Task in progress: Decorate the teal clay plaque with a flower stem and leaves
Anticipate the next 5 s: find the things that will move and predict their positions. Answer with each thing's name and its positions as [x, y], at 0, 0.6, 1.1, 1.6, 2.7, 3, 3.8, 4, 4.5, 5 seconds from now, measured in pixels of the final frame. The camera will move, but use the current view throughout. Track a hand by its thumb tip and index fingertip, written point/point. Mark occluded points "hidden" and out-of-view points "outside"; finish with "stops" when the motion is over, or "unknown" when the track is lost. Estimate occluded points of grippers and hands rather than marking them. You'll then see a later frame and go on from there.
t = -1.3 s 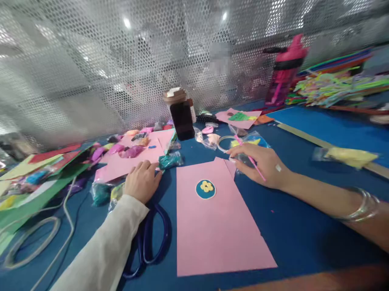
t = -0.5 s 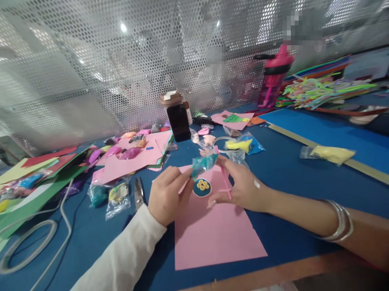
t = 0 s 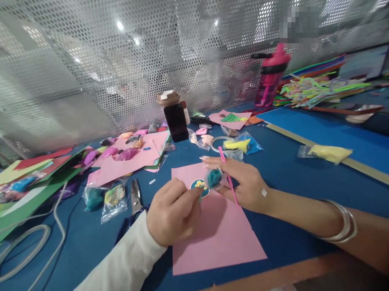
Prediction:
plastic bag of teal clay: [213, 178] [207, 189] [209, 195] [211, 195] [233, 151] [254, 141] [260, 141] stops
thin pink sculpting tool: [229, 177] [220, 191] [222, 195] [225, 197] [242, 154] [252, 131] [233, 166] [234, 166] [220, 161] [220, 161]
small piece of teal clay: hidden hidden hidden hidden hidden hidden [160, 186] [166, 186] [183, 183] [186, 175]
empty clear plastic bag: [235, 156] [235, 156] [235, 156] [235, 156] [235, 156] [235, 156] [231, 165] [232, 166] [247, 159] [247, 159]
left hand: [197, 196]/[203, 193] [200, 197]/[203, 186] [199, 203]/[201, 197] [206, 202]/[207, 197] [143, 175]/[151, 186] [161, 169]/[163, 175] [169, 169]/[173, 173] [176, 177]/[176, 168] [188, 188]/[187, 179] [189, 182]/[188, 166]
right hand: [213, 186]/[205, 167] [219, 187]/[206, 183] [217, 199]/[204, 187] [220, 210]/[201, 187] [228, 156]/[225, 150] [251, 133]/[255, 130] [223, 167]/[216, 162] [227, 167]/[216, 162] [227, 173]/[212, 173] [222, 191]/[209, 193]

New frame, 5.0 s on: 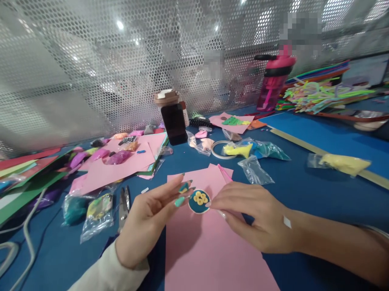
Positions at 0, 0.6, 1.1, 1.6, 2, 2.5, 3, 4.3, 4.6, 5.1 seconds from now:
small piece of teal clay: [184, 188] [178, 196] [184, 197] [211, 220] [208, 208] [208, 219] [212, 222] [197, 220] [191, 212] [211, 226]
left hand: [187, 198]/[186, 176] [181, 198]/[186, 190] [183, 202]/[187, 185] [203, 235]/[221, 223] [193, 221]/[212, 209] [194, 219]/[207, 214] [196, 225]/[212, 223] [193, 222]/[205, 217] [188, 215]/[194, 217] [205, 233]/[216, 225]
right hand: [227, 211]/[212, 212] [227, 215]/[211, 218] [217, 216]/[203, 209] [213, 234]/[207, 249] [212, 203]/[203, 229] [211, 225]/[212, 249] [218, 188]/[204, 202] [219, 213]/[216, 227] [219, 214]/[218, 229] [209, 242]/[224, 261]

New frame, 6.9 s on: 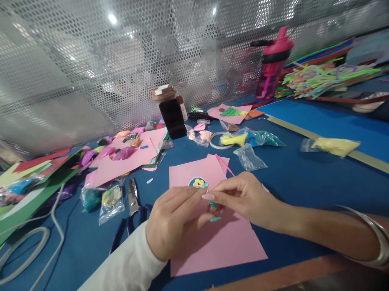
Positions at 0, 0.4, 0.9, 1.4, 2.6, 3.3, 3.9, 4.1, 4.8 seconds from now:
plastic bag of bright yellow clay: [234, 139] [234, 139] [234, 139] [234, 139] [233, 137] [212, 168] [206, 192] stops
left hand: [214, 217]/[212, 197] [200, 209]/[209, 203] [203, 216]/[207, 197] [206, 215]/[216, 196] [186, 206]/[201, 197] [184, 193]/[190, 189] [189, 197]/[196, 193] [187, 195]/[194, 193] [187, 205]/[202, 198]
right hand: [203, 202]/[210, 212] [211, 193]/[196, 221] [213, 191]/[195, 215] [204, 208]/[211, 224] [224, 158]/[214, 153] [222, 164]/[214, 163] [217, 189]/[206, 188] [216, 194]/[206, 190] [217, 189]/[206, 188]

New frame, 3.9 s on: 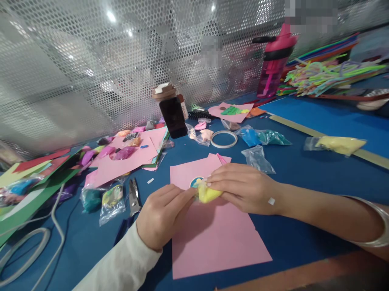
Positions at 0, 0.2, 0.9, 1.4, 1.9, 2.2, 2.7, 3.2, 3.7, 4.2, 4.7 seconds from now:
plastic bag of bright yellow clay: [208, 192] [207, 195] [208, 193] [231, 127] [233, 135] stops
small clear bag with pale clay: [192, 133] [192, 133] [192, 133] [192, 133] [192, 133] [189, 132] [186, 153] [187, 175] [188, 184] [187, 186] [202, 142]
left hand: [191, 198]/[198, 193] [189, 196]/[196, 193] [189, 206]/[204, 198] [182, 191]/[192, 178] [185, 197]/[186, 195] [181, 194]/[188, 189] [168, 183]/[176, 174] [169, 182]/[174, 178] [180, 184]/[182, 186] [180, 186]/[183, 189] [174, 183]/[177, 180]
right hand: [220, 189]/[208, 188] [219, 194]/[208, 191] [220, 189]/[208, 188] [232, 138]/[231, 120] [209, 137]/[201, 137] [184, 138]/[195, 133] [197, 150]/[190, 148] [202, 173]/[195, 171] [199, 179]/[191, 180] [199, 183]/[194, 184] [200, 161]/[193, 160]

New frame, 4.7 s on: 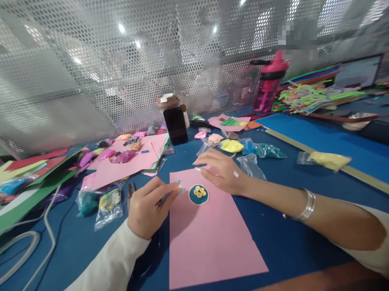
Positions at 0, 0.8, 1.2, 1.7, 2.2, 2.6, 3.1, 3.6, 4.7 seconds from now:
small piece of teal clay: hidden [187, 194] [195, 197] [197, 198] [191, 192] [197, 195] [198, 197] [195, 202] [200, 204]
left hand: [176, 189]/[178, 186] [181, 196]/[189, 177] [195, 203]/[196, 199] [199, 210]/[200, 201] [180, 191]/[186, 190] [184, 197]/[194, 191] [191, 201]/[202, 193] [183, 194]/[187, 197] [195, 207]/[206, 204]
right hand: [201, 169]/[194, 167] [196, 183]/[197, 190] [195, 191]/[198, 198] [195, 206]/[193, 222] [200, 191]/[194, 205] [197, 206]/[183, 202] [195, 216]/[184, 213] [197, 209]/[190, 226] [191, 218]/[183, 227]

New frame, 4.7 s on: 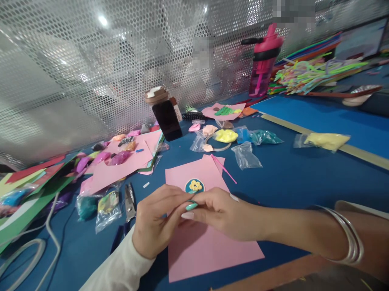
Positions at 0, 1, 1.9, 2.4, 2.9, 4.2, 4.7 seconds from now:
left hand: [187, 204]/[198, 200] [173, 190]/[178, 185] [190, 204]/[197, 196] [178, 197]/[183, 189] [180, 197]/[188, 200] [178, 193]/[182, 197] [189, 202]/[195, 201]
right hand: [181, 216]/[176, 225] [187, 230]/[178, 218] [184, 222]/[176, 222] [188, 231]/[176, 222] unknown

